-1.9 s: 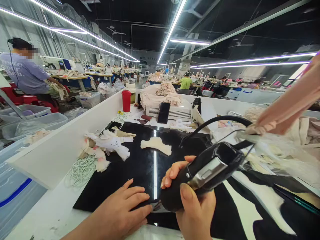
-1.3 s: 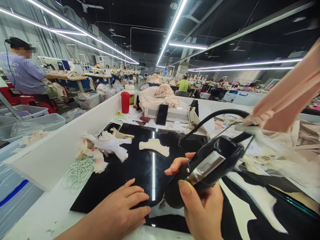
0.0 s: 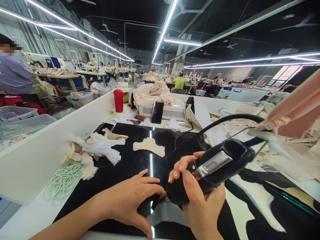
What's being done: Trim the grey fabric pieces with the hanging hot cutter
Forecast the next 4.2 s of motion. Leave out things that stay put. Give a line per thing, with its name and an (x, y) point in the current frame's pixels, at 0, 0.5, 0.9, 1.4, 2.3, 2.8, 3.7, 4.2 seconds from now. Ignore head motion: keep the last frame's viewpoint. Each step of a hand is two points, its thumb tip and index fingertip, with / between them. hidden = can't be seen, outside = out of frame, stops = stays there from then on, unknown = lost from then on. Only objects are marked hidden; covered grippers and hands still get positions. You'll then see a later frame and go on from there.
black electric hot cutter: (210, 170) (207, 179) (211, 177) (231, 166) (216, 166) (217, 176) (230, 188) (244, 174)
sheer grey fabric piece: (165, 213) (160, 218) (162, 217) (157, 194) (158, 197) (158, 198) (162, 199) (169, 205)
left hand: outside/(169, 199) outside/(170, 198) outside/(168, 203) (143, 172)/(149, 177) (162, 238)/(166, 192) (164, 234)/(167, 193) (159, 227)/(166, 193) (159, 212)/(166, 218)
right hand: (183, 169)/(195, 157) (178, 181)/(189, 165) (182, 180)/(194, 163) (202, 162)/(217, 153) (188, 165)/(204, 155) (188, 173)/(202, 160) (199, 183)/(211, 169) (209, 167)/(226, 159)

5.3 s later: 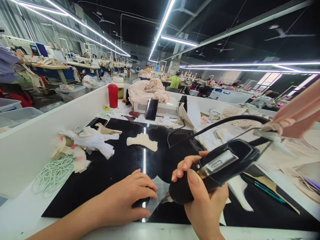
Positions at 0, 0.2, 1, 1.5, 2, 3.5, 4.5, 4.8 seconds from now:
black electric hot cutter: (215, 170) (211, 171) (209, 171) (208, 179) (227, 165) (218, 148) (240, 146) (240, 146)
sheer grey fabric piece: (158, 192) (157, 192) (156, 192) (155, 195) (161, 194) (155, 193) (147, 144) (144, 141)
left hand: (147, 219)/(161, 206) (146, 222)/(160, 205) (148, 223)/(162, 205) (147, 226)/(161, 207) (155, 224)/(169, 202) (148, 188)/(151, 186) (145, 148)/(144, 140) (145, 134)/(144, 130)
right hand: (188, 166)/(200, 156) (186, 169)/(198, 159) (183, 168)/(195, 158) (183, 177)/(193, 163) (202, 158)/(218, 152) (207, 153)/(210, 149) (157, 150)/(155, 155) (150, 138)/(149, 141)

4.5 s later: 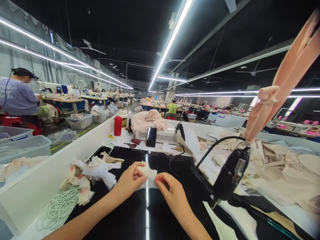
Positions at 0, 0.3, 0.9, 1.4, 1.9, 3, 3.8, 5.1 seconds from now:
sheer grey fabric piece: hidden hidden (226, 236) (226, 236) (225, 233) (247, 199) outside outside
left hand: (146, 177)/(145, 168) (147, 162)/(146, 158) (145, 173)/(146, 167) outside outside outside outside (166, 232)/(157, 233)
right hand: (157, 179)/(156, 185) (151, 167)/(151, 170) outside outside outside (264, 193)/(256, 200) outside unknown

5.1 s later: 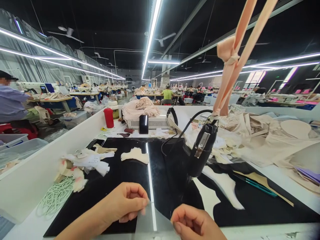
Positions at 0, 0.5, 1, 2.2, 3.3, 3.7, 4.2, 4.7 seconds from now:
sheer grey fabric piece: (153, 222) (148, 215) (146, 206) (148, 196) stops
sheer whitish-grey fabric piece: (225, 184) (225, 184) (225, 184) (225, 184) (223, 174) (244, 171) (171, 221) (156, 231)
left hand: (151, 201)/(145, 204) (146, 200)/(146, 203) (145, 190)/(147, 194) (142, 180)/(142, 177) (143, 177)/(142, 176) (143, 178)/(142, 176) (169, 234)/(170, 224) (153, 208)/(158, 215)

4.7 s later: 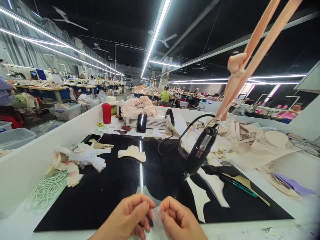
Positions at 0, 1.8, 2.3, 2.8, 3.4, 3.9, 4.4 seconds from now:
sheer whitish-grey fabric piece: (156, 225) (149, 211) (149, 222) (146, 210) (141, 184) (140, 187) (140, 188)
left hand: (151, 204)/(154, 211) (140, 188)/(133, 201) (141, 217)/(140, 226) (146, 207)/(144, 208) (141, 196)/(139, 193) (134, 201)/(134, 207) (134, 204)/(134, 210)

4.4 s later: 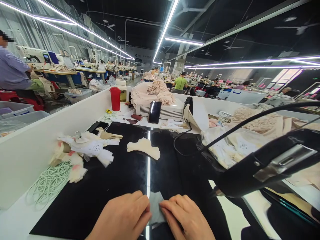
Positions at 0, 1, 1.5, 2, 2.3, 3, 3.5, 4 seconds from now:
black electric hot cutter: (270, 162) (270, 162) (270, 162) (270, 162) (271, 158) (216, 167) (215, 164) (208, 165)
sheer grey fabric piece: (157, 201) (158, 198) (158, 197) (169, 218) (171, 221) stops
sheer whitish-grey fabric piece: (157, 209) (159, 202) (159, 201) (170, 220) (172, 222) stops
left hand: (144, 209)/(144, 218) (163, 223)/(162, 215) (165, 227)/(160, 211) outside/(163, 216) outside/(164, 216) (166, 229)/(160, 220) (159, 219)/(160, 220) (159, 217)/(160, 219)
right hand: (165, 209)/(160, 208) (166, 207)/(161, 208) (165, 207)/(160, 206) (257, 195)/outside (256, 159)/(247, 152) (187, 167)/(201, 159) (189, 164)/(202, 155) (185, 161)/(195, 155)

